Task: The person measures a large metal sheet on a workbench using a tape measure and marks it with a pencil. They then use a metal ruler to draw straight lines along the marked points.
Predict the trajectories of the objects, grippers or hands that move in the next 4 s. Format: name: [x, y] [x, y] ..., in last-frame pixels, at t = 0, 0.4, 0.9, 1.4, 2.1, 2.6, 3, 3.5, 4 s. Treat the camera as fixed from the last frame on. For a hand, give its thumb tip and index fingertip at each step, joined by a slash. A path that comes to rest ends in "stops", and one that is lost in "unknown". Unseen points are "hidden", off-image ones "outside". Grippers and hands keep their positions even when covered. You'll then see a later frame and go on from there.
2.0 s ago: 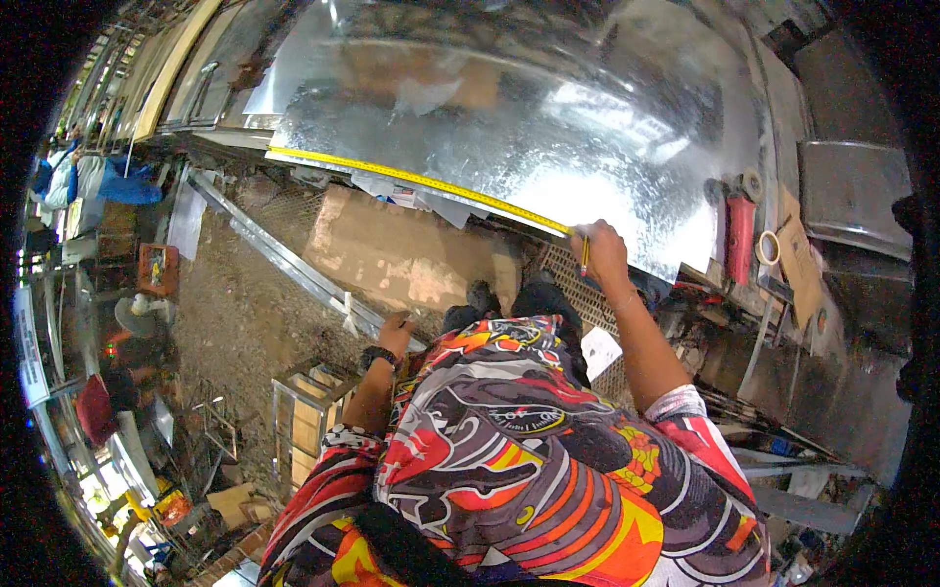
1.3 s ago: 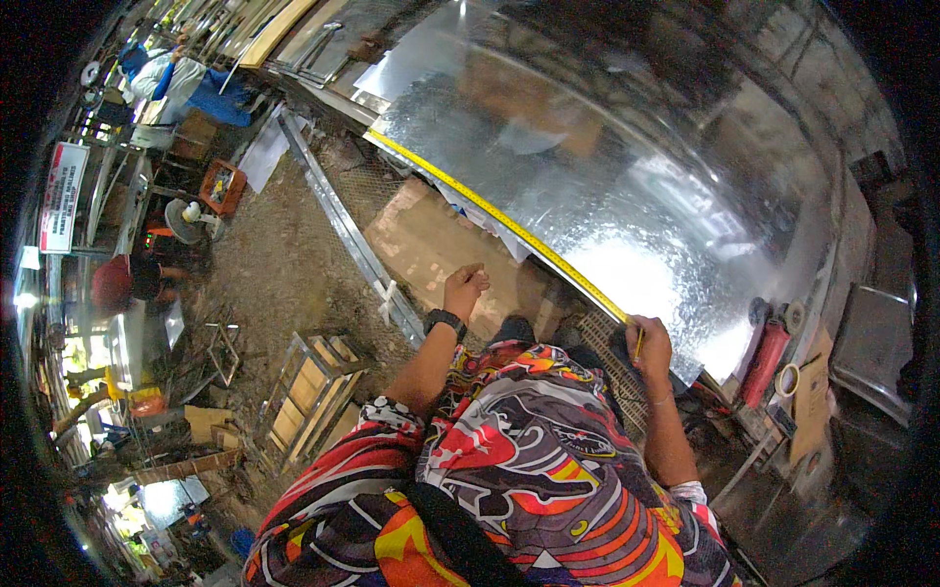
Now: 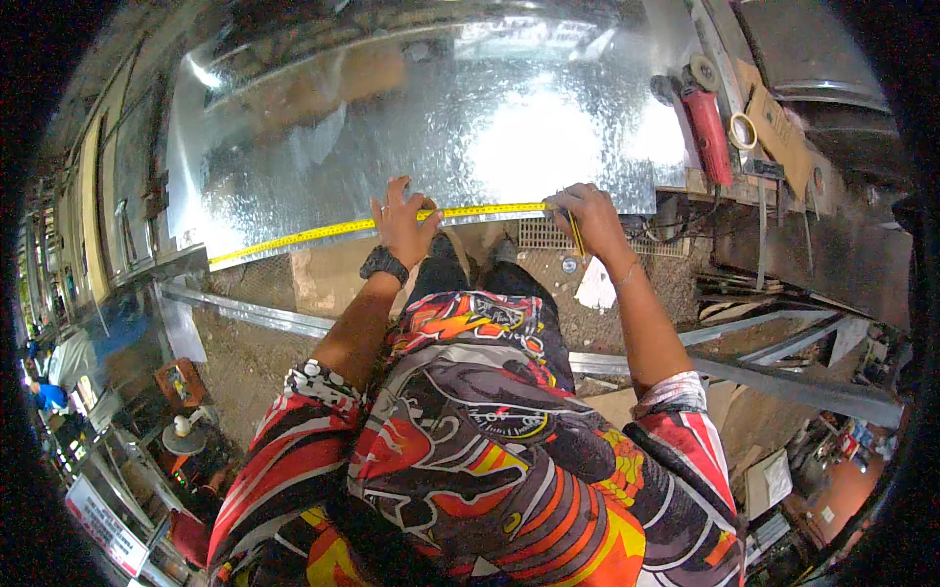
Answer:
yellow tape measure: [557, 210] [556, 202] [550, 203] [545, 198] [549, 203] [506, 210] [512, 211] [511, 210] [499, 210]
yellow and black pencil: [576, 235] [573, 232] [568, 214] [562, 208] [571, 220] [546, 227] [565, 226] [564, 225] [544, 225]
left hand: [435, 219]/[427, 211] [435, 213]/[426, 201] [306, 277]/[292, 278] [289, 260]/[280, 262] [238, 244]/[240, 247] [232, 251]/[231, 250] [230, 247]/[232, 247] [228, 250]/[231, 248] [228, 255]/[230, 253]
right hand: [560, 214]/[555, 199] [556, 210]/[558, 200] [546, 203]/[547, 195] [542, 196]/[541, 189] [544, 204]/[543, 194] [525, 203]/[518, 195] [541, 203]/[540, 197] [542, 199]/[538, 192] [523, 205]/[514, 194]

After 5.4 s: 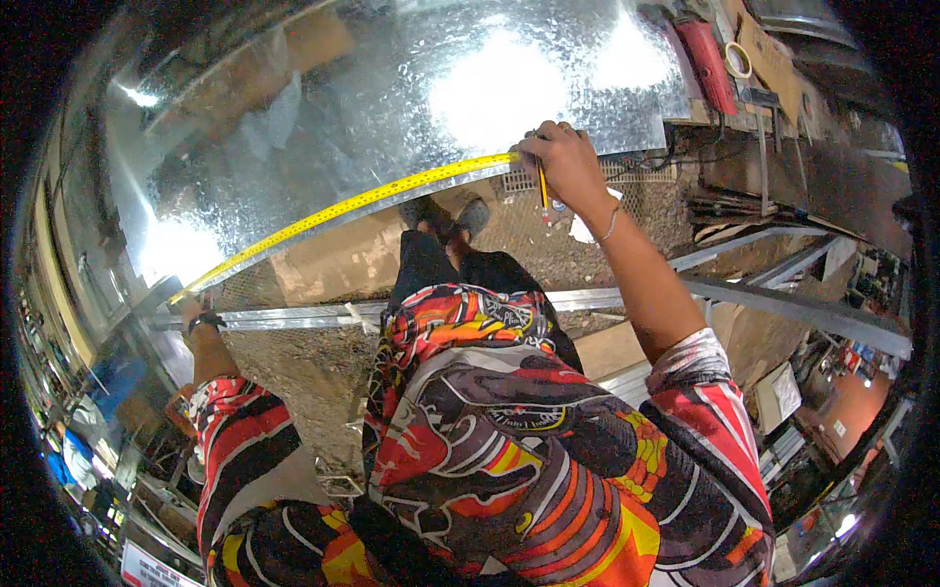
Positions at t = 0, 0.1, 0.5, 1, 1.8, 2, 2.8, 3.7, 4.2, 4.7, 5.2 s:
yellow and black pencil: [543, 189] [538, 188] [524, 194] [522, 195] [526, 190] [527, 189] [534, 202] [550, 197] [545, 190] [537, 184] [528, 179]

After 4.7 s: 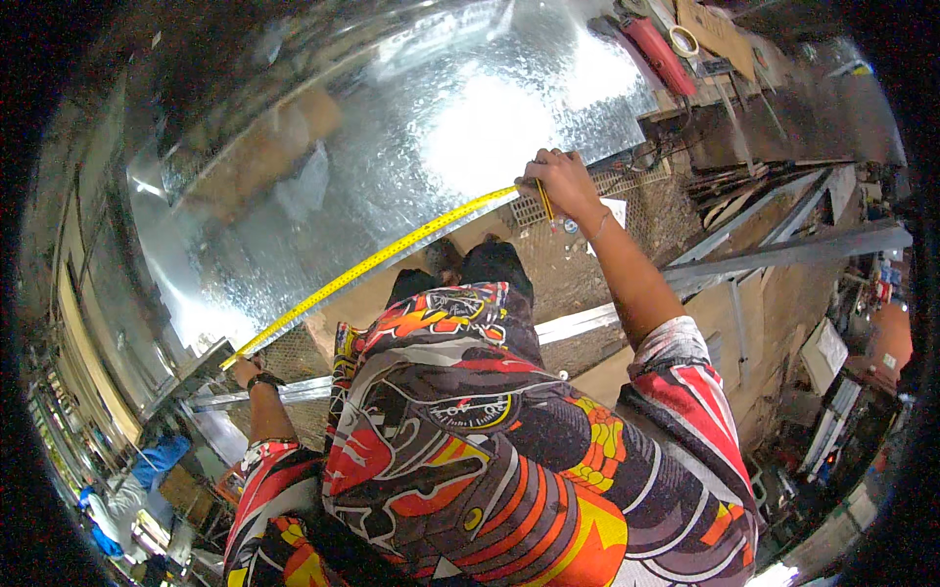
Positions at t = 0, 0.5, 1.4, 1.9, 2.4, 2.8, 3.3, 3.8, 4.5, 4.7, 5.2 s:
yellow tape measure: [527, 186] [519, 183] [517, 180] [548, 181] [545, 205] [492, 228] [472, 235] [485, 231] [490, 232] [511, 212] [588, 160]
yellow and black pencil: [545, 201] [537, 199] [534, 194] [563, 194] [589, 194] [538, 212] [522, 218] [542, 210] [537, 218] [530, 217] [606, 166]
left hand: [233, 355]/[242, 355] [230, 349]/[237, 349] [233, 343]/[236, 344] [249, 337]/[247, 339] [261, 336]/[261, 335] [255, 343]/[254, 340] [258, 335]/[256, 339] [267, 328]/[262, 332] [271, 325]/[270, 329] [275, 345]/[276, 338] [259, 356]/[262, 359]
right hand: [524, 184]/[529, 174] [519, 178]/[527, 173] [519, 179]/[523, 169] [553, 178]/[549, 164] [561, 195]/[564, 186] [510, 217]/[512, 205] [492, 224]/[494, 213] [512, 216]/[512, 204] [510, 227]/[503, 211] [509, 224]/[504, 208] [587, 164]/[583, 147]

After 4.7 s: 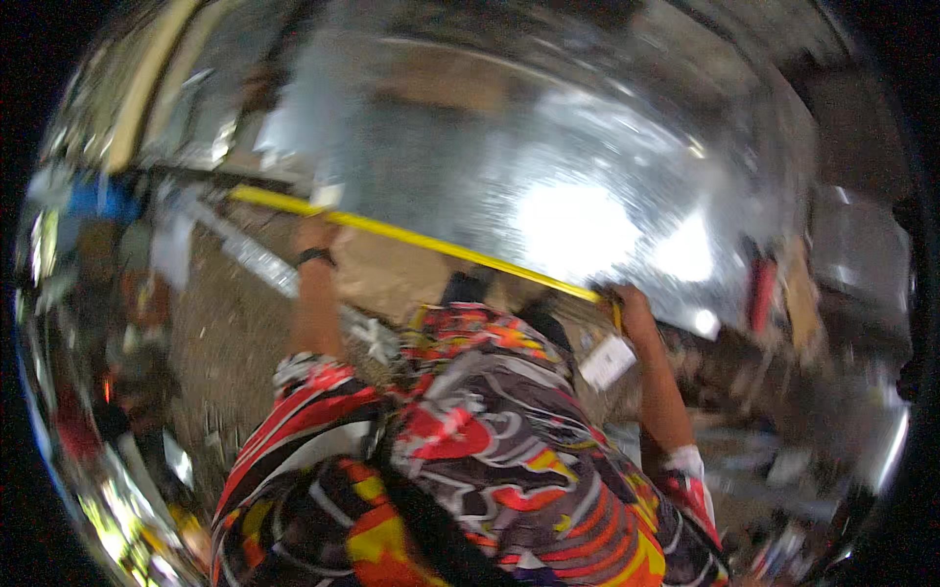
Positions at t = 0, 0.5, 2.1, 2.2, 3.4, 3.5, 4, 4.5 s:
yellow tape measure: [607, 301] [673, 311] [687, 316] [686, 317] [690, 317] [691, 323] [695, 318] [699, 316]
yellow and black pencil: [617, 316] [676, 324] [697, 329] [696, 329] [638, 298] stops
left hand: [319, 217]/[323, 212] [298, 212]/[297, 216] [275, 210]/[276, 214] [275, 210]/[276, 213] [266, 214]/[267, 216] [274, 214]/[275, 217] [283, 206]/[281, 208] [602, 293]/[595, 289]
right hand: [599, 308]/[604, 294] [667, 312]/[673, 299] [681, 319]/[694, 303] [681, 319]/[694, 302] [616, 290]/[633, 265] stops

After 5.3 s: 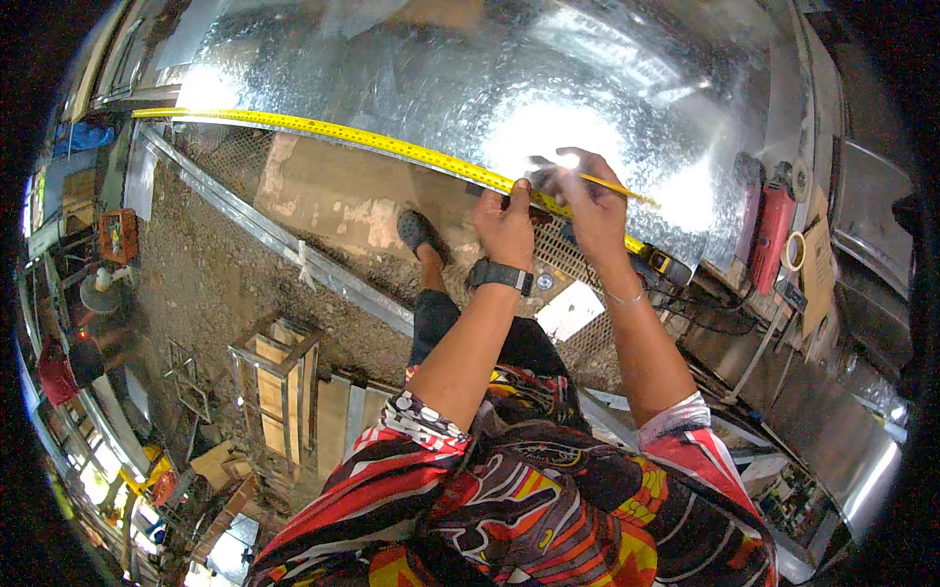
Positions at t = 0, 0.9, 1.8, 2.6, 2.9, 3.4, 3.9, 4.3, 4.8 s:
yellow tape measure: [667, 266] [657, 260] [652, 258] [649, 255] [647, 254] [644, 253] stops
yellow and black pencil: [609, 185] [580, 203] [577, 203] stops
left hand: [525, 178]/[525, 202] [515, 191]/[519, 178] stops
right hand: [558, 177]/[561, 160] [527, 186]/[534, 184] stops

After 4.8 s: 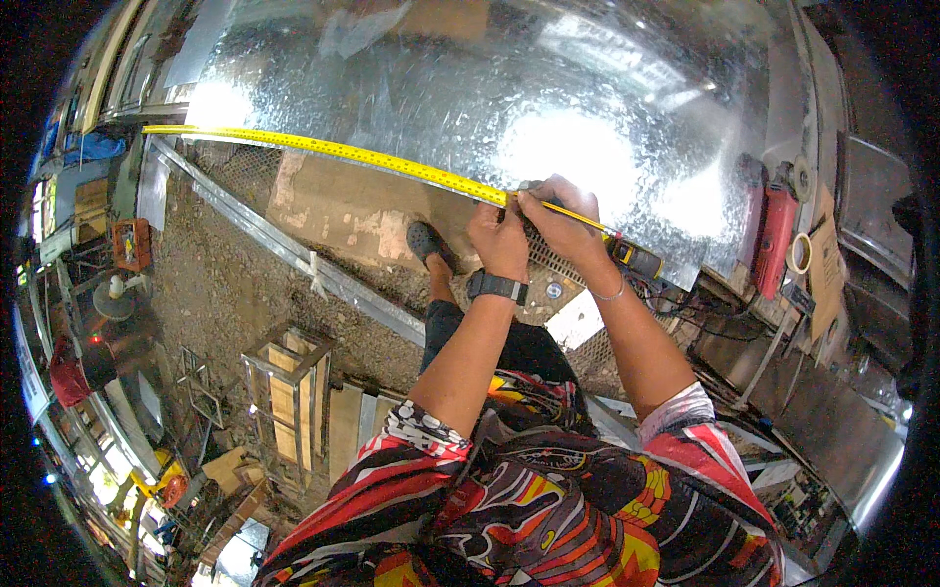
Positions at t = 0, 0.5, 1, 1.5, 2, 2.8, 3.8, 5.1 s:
yellow tape measure: [634, 257] [634, 257] [635, 258] [617, 246] [538, 296] [437, 274] [611, 169] [643, 173]
yellow and black pencil: [567, 213] [569, 212] [569, 211] [626, 235] [554, 336] [486, 266] [738, 308] [867, 365]
metal try-square ruler: [790, 286] [790, 286] [790, 286] [790, 286] [790, 286] [790, 286] [790, 286] [876, 281]
left hand: [511, 200]/[516, 192] [512, 200]/[516, 192] [516, 210]/[517, 198] [524, 198]/[524, 203] [452, 243]/[459, 256] [419, 242]/[420, 260] [586, 193]/[598, 145] [404, 203]/[401, 172]
right hand: [519, 196]/[528, 200] [521, 196]/[529, 201] [527, 197]/[534, 197] [588, 210]/[607, 186] [533, 310]/[552, 290] [463, 278]/[502, 266] [748, 297]/[769, 289] [864, 346]/[883, 332]

